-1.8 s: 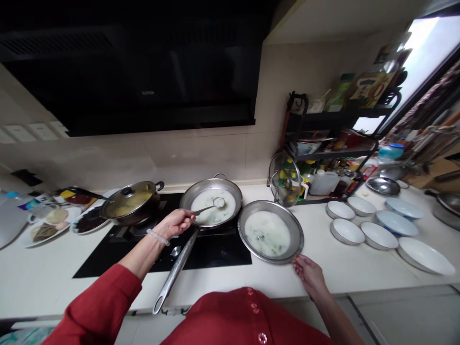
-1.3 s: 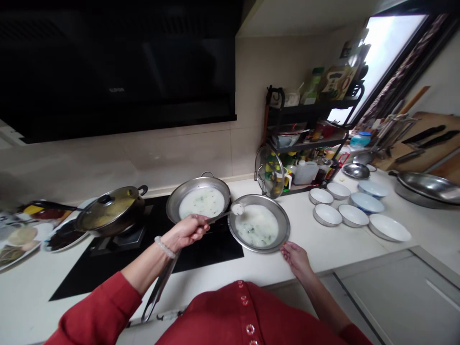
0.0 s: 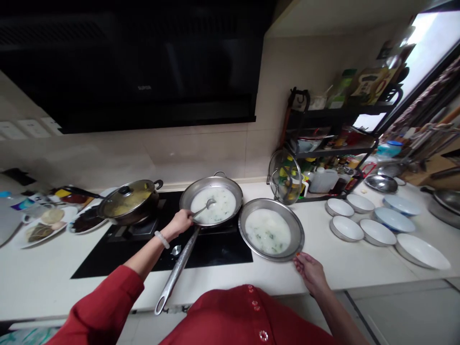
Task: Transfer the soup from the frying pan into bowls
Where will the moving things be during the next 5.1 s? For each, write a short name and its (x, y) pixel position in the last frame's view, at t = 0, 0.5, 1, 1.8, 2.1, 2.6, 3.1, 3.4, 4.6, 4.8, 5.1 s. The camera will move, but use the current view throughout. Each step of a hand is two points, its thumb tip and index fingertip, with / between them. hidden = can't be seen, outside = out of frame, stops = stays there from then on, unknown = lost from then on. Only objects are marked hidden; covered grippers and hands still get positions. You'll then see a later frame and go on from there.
metal ladle with orange grip: (204, 208) (208, 208) (212, 207) (256, 221) (245, 203) (202, 212) (203, 214) (204, 212) (254, 226) (241, 214) (221, 197)

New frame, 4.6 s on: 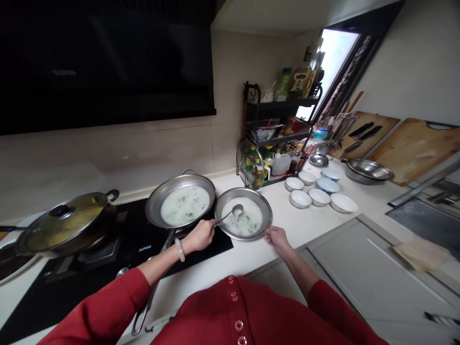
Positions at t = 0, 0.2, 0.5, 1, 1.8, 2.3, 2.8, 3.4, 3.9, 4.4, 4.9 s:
metal ladle with orange grip: (229, 214) (215, 206) (192, 194) (180, 212) (179, 210) (212, 208) (193, 207) (173, 207) (182, 208) (181, 206) (213, 210)

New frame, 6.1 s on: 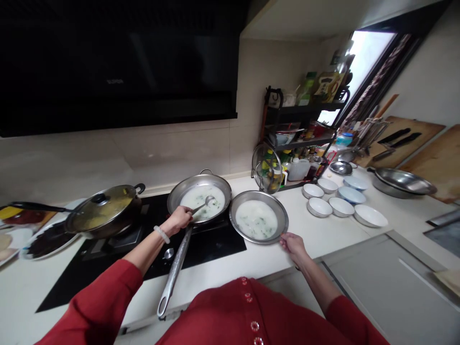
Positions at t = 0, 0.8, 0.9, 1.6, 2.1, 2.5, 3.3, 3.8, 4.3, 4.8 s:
metal ladle with orange grip: (203, 205) (198, 205) (198, 205) (199, 204) (228, 205) (243, 211) (255, 215) (238, 199) (217, 201) hidden
left hand: (194, 216)/(194, 213) (184, 214)/(182, 209) (184, 214)/(182, 209) (184, 212)/(183, 207) (210, 214)/(212, 211) (228, 231)/(235, 227) (252, 232)/(255, 234) (190, 235)/(186, 231) (193, 249)/(192, 243) (192, 249)/(192, 244)
right hand: (278, 233)/(284, 236) (278, 234)/(284, 236) (278, 234)/(285, 236) (278, 234)/(285, 236) (278, 234)/(284, 236) (284, 229)/(287, 234) (247, 225)/(248, 229) (244, 212)/(244, 217) (230, 205)/(227, 207) unknown

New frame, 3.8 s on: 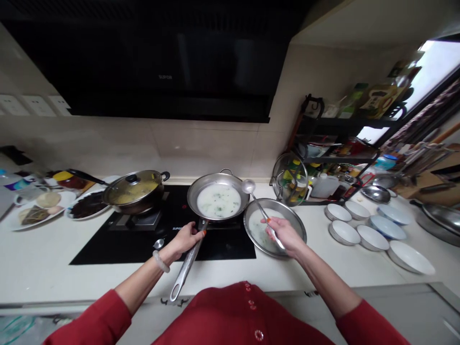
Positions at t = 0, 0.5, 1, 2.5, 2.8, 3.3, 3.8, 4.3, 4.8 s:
metal ladle with orange grip: (259, 205) (235, 203) hidden (243, 202) (262, 202) (284, 231) (269, 204) (242, 202) (244, 202)
left hand: (205, 230)/(201, 225) (206, 245)/(206, 238) stops
right hand: (264, 220)/(263, 225) (247, 209)/(244, 210) unknown

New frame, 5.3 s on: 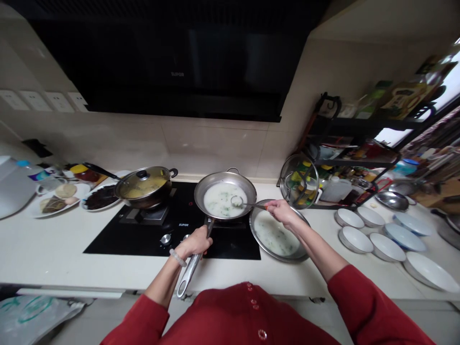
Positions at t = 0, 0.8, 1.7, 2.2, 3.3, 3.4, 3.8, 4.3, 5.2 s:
metal ladle with orange grip: (249, 204) (289, 226) (254, 208) (239, 207) (246, 207) (247, 207) (266, 208) (289, 232) (240, 202)
right hand: (266, 208)/(264, 207) (311, 238)/(306, 236) (273, 218)/(267, 213) (255, 210)/(252, 211) (264, 212)/(261, 212) (265, 213)/(262, 212) (290, 218)/(285, 215) (312, 257)/(302, 247) (252, 208)/(248, 205)

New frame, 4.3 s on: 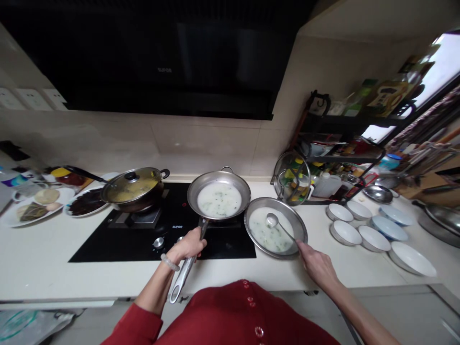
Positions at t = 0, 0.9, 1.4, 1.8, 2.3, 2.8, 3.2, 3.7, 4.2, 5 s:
metal ladle with orange grip: (283, 229) (234, 202) (240, 202) (243, 205) (254, 205) (287, 226) (289, 220) (245, 202) (232, 207) (240, 206)
right hand: (305, 252)/(295, 243) (246, 207)/(242, 204) (254, 207)/(250, 207) (261, 211)/(257, 210) (275, 213)/(271, 210) (306, 237)/(300, 234) (310, 240)/(303, 233) (262, 211)/(257, 207) (249, 209)/(245, 210) (260, 211)/(256, 212)

